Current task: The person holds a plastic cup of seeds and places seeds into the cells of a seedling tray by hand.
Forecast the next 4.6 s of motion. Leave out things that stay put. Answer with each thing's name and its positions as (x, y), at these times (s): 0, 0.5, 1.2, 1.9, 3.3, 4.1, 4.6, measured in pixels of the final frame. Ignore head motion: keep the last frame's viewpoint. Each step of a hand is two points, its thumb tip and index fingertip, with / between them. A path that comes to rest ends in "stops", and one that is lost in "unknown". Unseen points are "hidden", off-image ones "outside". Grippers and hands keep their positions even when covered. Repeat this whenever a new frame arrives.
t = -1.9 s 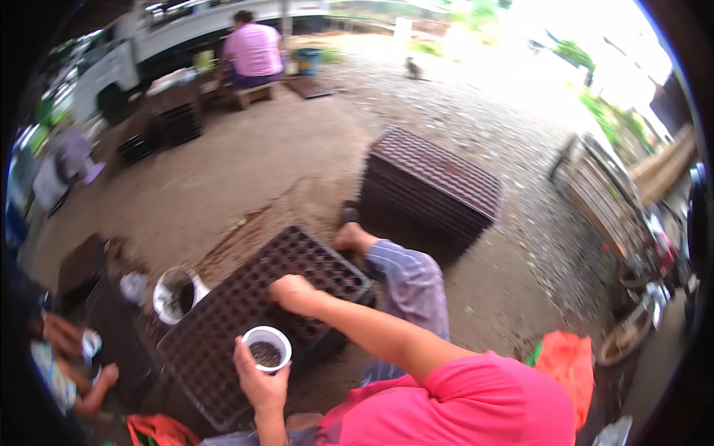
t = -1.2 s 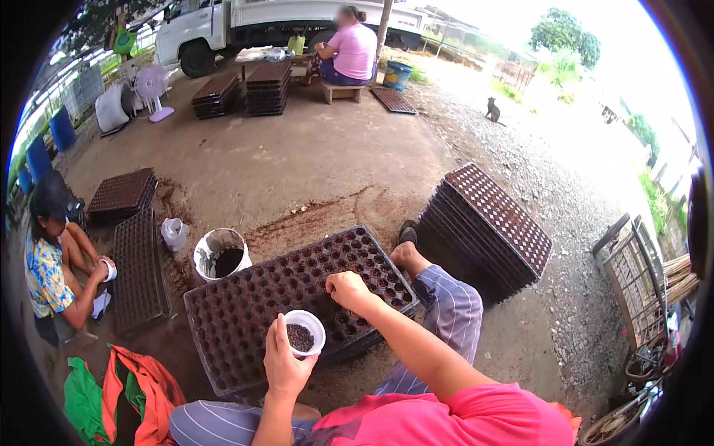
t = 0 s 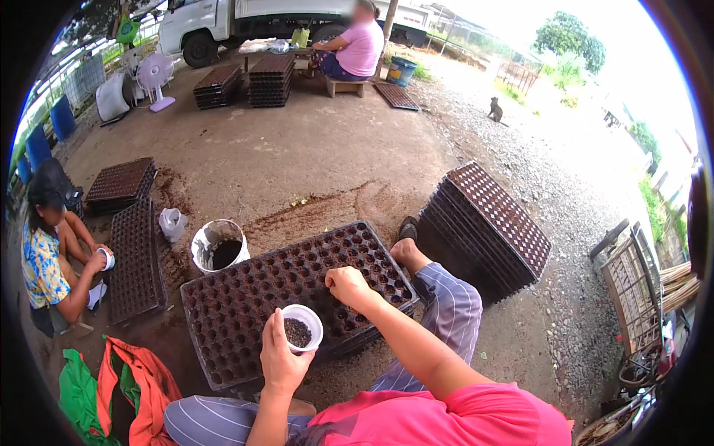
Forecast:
white plastic cup of seeds: (298, 329) (301, 329) (304, 330) (316, 324) (311, 323) stops

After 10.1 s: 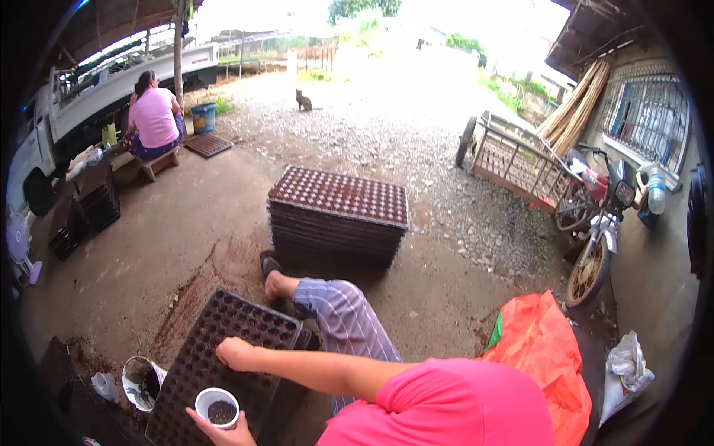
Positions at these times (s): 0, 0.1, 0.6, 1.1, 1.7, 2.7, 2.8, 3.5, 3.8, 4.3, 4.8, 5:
white plastic cup of seeds: (218, 408) (222, 405) (220, 404) (218, 402) (211, 405) (207, 410) (207, 410) (226, 401) (234, 397) stops
right hand: (229, 360)/(228, 362) (231, 361)/(230, 361) (233, 354)/(231, 354) (233, 353)/(229, 353) (228, 338)/(224, 337) (191, 327)/(186, 329) (193, 332)/(189, 334) (238, 408)/(235, 405) (243, 405)/(241, 400) stops

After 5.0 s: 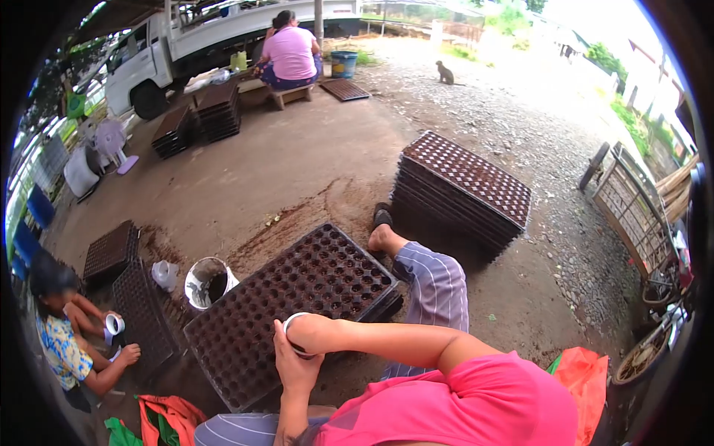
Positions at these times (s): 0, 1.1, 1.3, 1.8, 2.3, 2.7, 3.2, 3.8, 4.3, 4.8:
right hand: (301, 347)/(302, 343) (295, 349)/(300, 345) (295, 349)/(299, 344) (298, 344)/(301, 341) (288, 339)/(289, 338) (299, 359)/(285, 351) (301, 351)/(303, 346) stops

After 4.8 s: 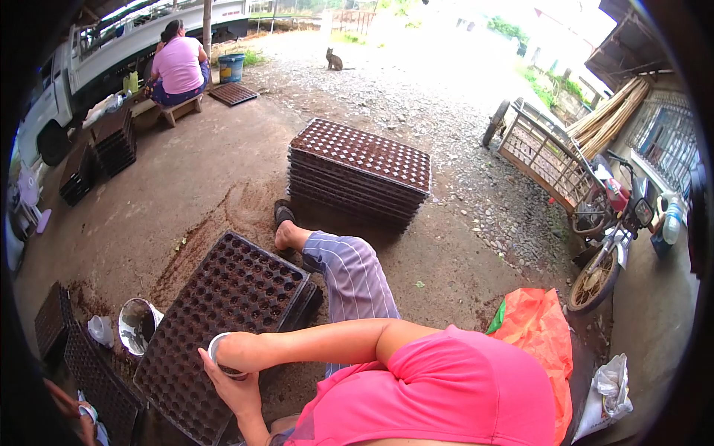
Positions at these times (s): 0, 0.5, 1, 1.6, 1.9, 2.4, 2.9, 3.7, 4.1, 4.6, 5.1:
right hand: (233, 367)/(233, 361) (234, 367)/(232, 360) (237, 367)/(235, 360) (238, 367)/(237, 360) (236, 367)/(237, 360) (238, 369)/(241, 363) (239, 370)/(242, 364) (238, 370)/(241, 364) (237, 370)/(241, 364) (236, 369)/(239, 363) (207, 271)/(204, 268)

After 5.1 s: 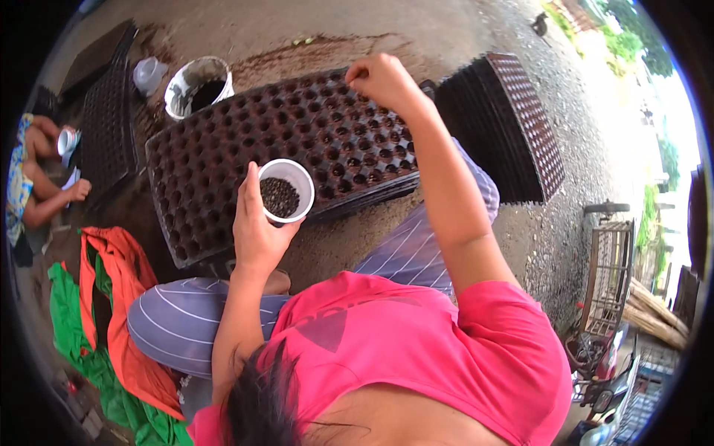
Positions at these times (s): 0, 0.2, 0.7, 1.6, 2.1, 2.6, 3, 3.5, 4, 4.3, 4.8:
white plastic cup of seeds: (283, 192) (275, 184) (271, 177) (274, 178) (276, 178) (267, 179) (267, 181) (267, 183) stops
left hand: (296, 216)/(250, 162) (289, 209)/(244, 155) (288, 202)/(237, 150) unknown
right hand: (351, 84)/(348, 78) (321, 74)/(315, 71) (314, 88)/(307, 85) (312, 91)/(304, 85) (278, 185)/(278, 178) (301, 110)/(295, 104) (288, 148)/(284, 144) (294, 140)/(289, 135) (323, 116)/(316, 108) (326, 122)/(319, 115) (319, 139)/(316, 135)

